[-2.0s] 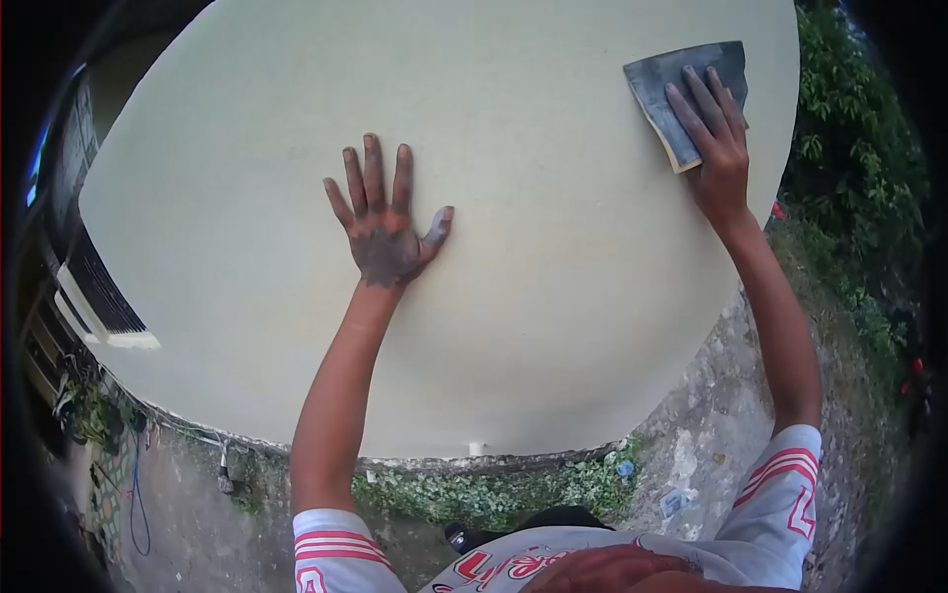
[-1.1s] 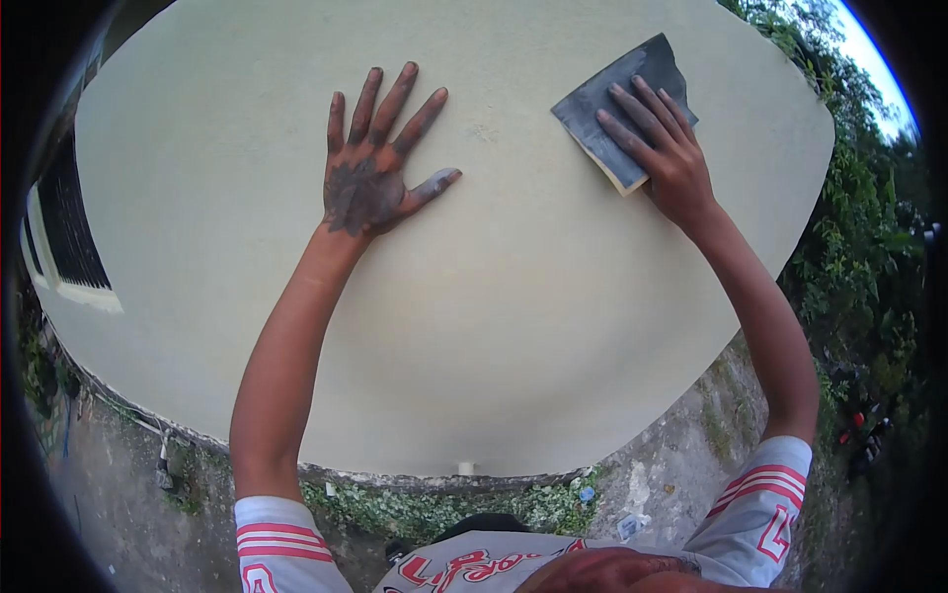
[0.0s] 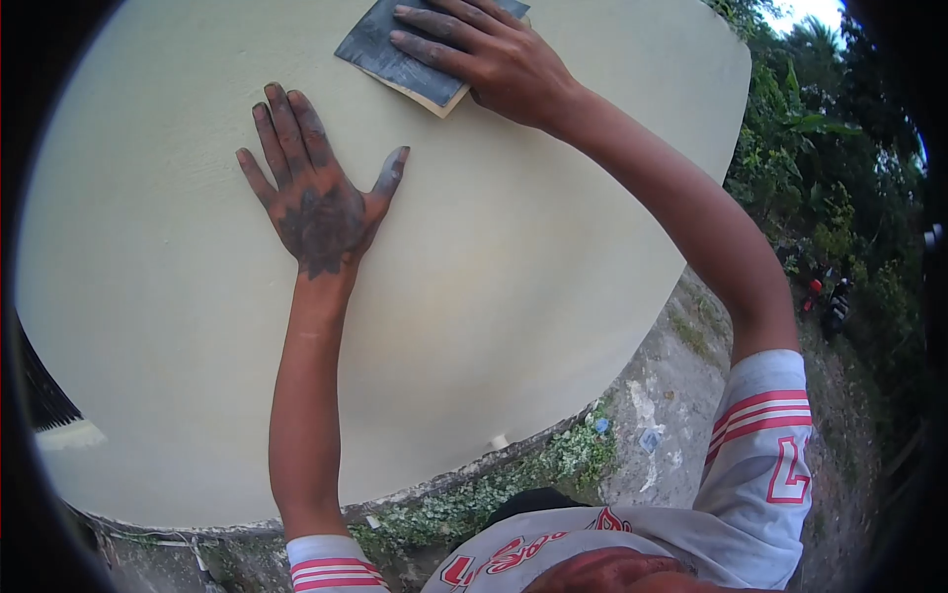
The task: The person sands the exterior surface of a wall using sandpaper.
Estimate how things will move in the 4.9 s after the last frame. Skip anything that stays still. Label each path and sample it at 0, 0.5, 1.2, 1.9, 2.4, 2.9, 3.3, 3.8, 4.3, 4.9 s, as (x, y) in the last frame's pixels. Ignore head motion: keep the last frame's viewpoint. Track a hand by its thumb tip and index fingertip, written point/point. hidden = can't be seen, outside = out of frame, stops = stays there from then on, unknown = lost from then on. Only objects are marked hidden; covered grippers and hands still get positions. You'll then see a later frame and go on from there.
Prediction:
folded gray sandpaper sheet: (422, 47) (701, 84) (666, 138) (692, 94) (686, 202) (672, 273) (685, 254) (624, 344) (621, 370) (637, 374)
left hand: (404, 151)/(298, 91) (512, 75)/outside (638, 79)/(642, 19) (630, 74)/(638, 21) unknown
right hand: (458, 62)/(400, 32) (692, 94)/(702, 60) (666, 155)/(664, 142) (688, 92)/(698, 64) (733, 111)/(738, 93) (662, 289)/(672, 265) (670, 278)/(683, 249) (622, 361)/(620, 339) (628, 375)/(625, 368) (643, 377)/(640, 373)

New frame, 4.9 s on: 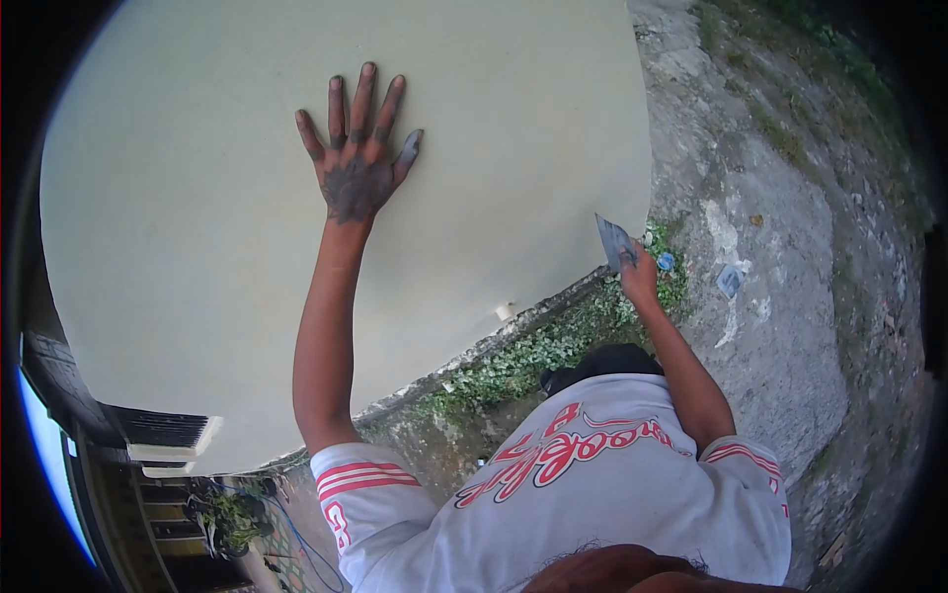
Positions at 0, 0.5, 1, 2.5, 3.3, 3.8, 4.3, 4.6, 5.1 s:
folded gray sandpaper sheet: (615, 242) (594, 248) (516, 251) (378, 32) (511, 133) (477, 153) (408, 235) (417, 236) (294, 193)
left hand: (415, 128)/(397, 77) (337, 249)/(280, 288) (340, 271)/(266, 295) (351, 274)/(278, 295) (345, 279)/(282, 293) (369, 297)/(318, 287) (394, 271)/(399, 240) (406, 249)/(422, 233) (333, 196)/(279, 194)
right hand: (621, 247)/(623, 237) (602, 242)/(604, 235) (528, 242)/(530, 229) (416, 89)/(348, 46) (524, 139)/(551, 117) (491, 151)/(517, 129) (398, 219)/(418, 192) (413, 221)/(435, 195) (552, 97)/(562, 75)

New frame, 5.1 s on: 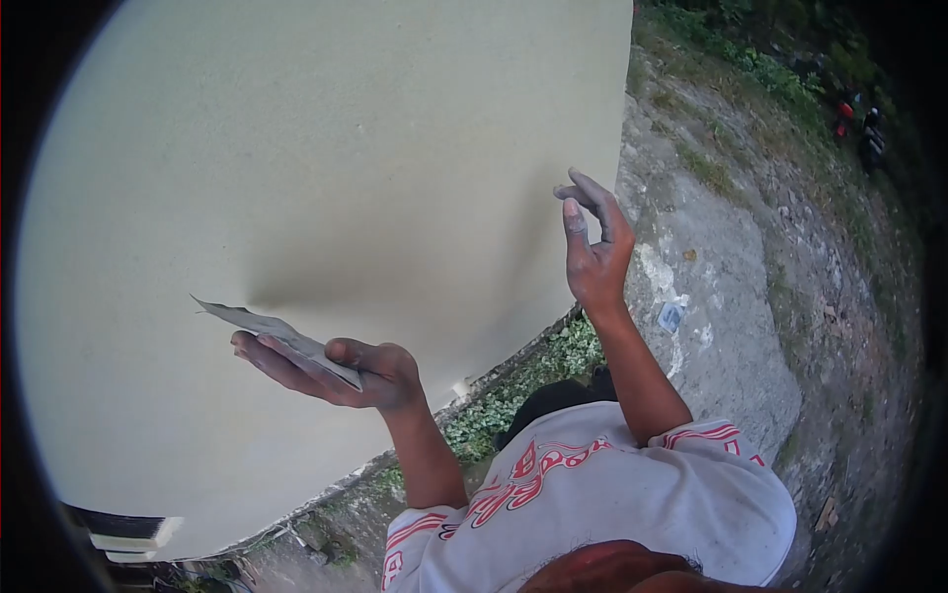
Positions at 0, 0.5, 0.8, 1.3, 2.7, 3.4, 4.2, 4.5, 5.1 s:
folded gray sandpaper sheet: (281, 338) (372, 72) (446, 134) (533, 124) (461, 171) (368, 108) (473, 98) (400, 7) (474, 18)
left hand: (332, 339)/(262, 340) (430, 101)/(389, 34) (470, 158)/(450, 102) (537, 156)/(528, 103) (491, 191)/(453, 154) (418, 141)/(412, 77) (461, 122)/(500, 67) (428, 57)/outside (475, 54)/outside
right hand: (561, 203)/(568, 175) (572, 135)/(595, 98) (567, 157)/(587, 119) (567, 173)/(580, 137) (588, 153)/(615, 121) (588, 159)/(613, 129) (588, 165)/(613, 135) unknown

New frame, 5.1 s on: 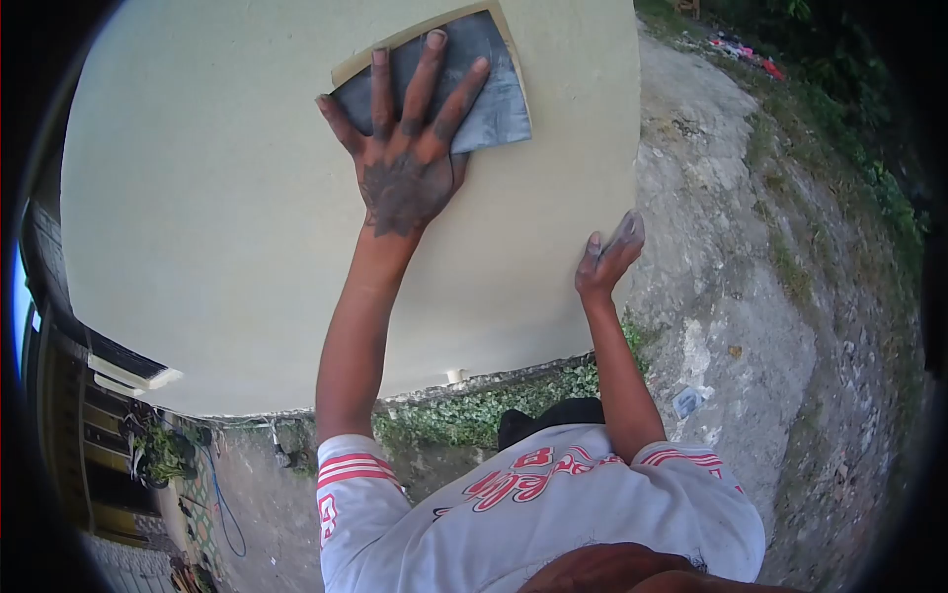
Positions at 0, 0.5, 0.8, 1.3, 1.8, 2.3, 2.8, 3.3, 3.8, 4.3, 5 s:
folded gray sandpaper sheet: (437, 86) (393, 42) (418, 34) (476, 5) outside outside outside (392, 116) (461, 220) (501, 274) (530, 265)
left hand: (443, 117)/(472, 62) (417, 68)/outside (443, 53)/outside (517, 23)/outside outside outside outside (416, 145)/(401, 94) (471, 237)/(466, 194) (513, 298)/(499, 257) (489, 281)/(479, 277)

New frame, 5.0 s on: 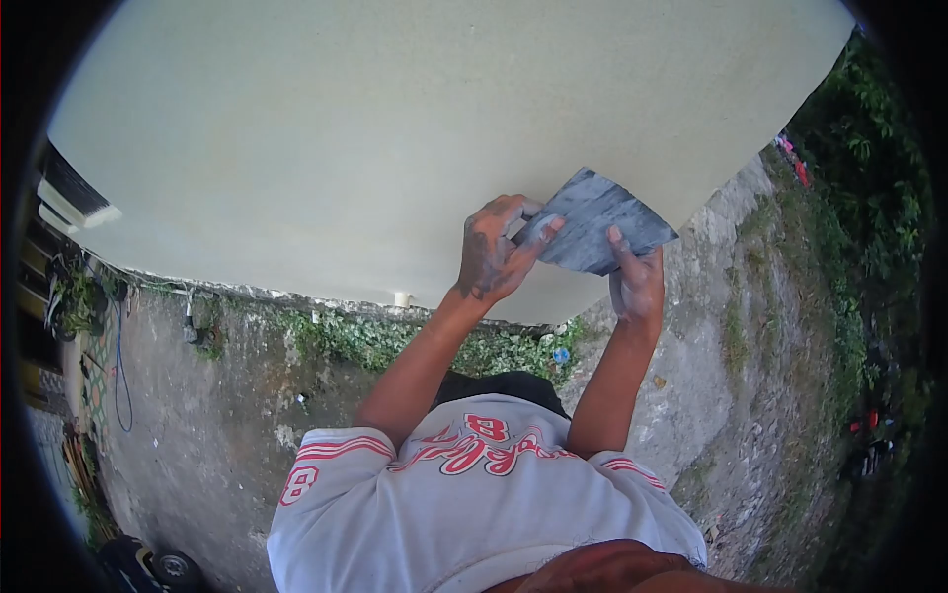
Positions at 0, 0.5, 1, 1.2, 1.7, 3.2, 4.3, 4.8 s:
folded gray sandpaper sheet: (595, 224) (660, 44) hidden outside outside hidden (778, 6) outside
left hand: (551, 220)/(536, 211) (423, 123)/(349, 78) unknown
right hand: (618, 229)/(626, 200) (609, 68)/(659, 34) outside (443, 25)/(383, 3) outside unknown

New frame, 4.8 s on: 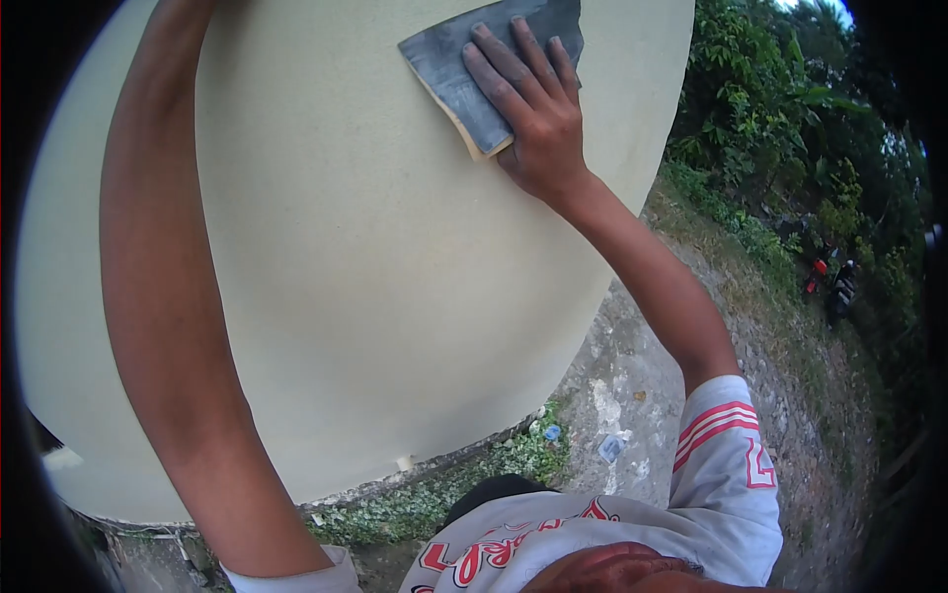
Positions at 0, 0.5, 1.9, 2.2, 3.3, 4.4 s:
folded gray sandpaper sheet: (493, 71) (422, 84) (571, 101) (556, 176) (494, 217) (385, 126)
right hand: (497, 118)/(470, 71) (444, 128)/(398, 107) (549, 130)/(552, 89) (541, 207)/(546, 179) (464, 258)/(466, 225) (407, 147)/(362, 133)

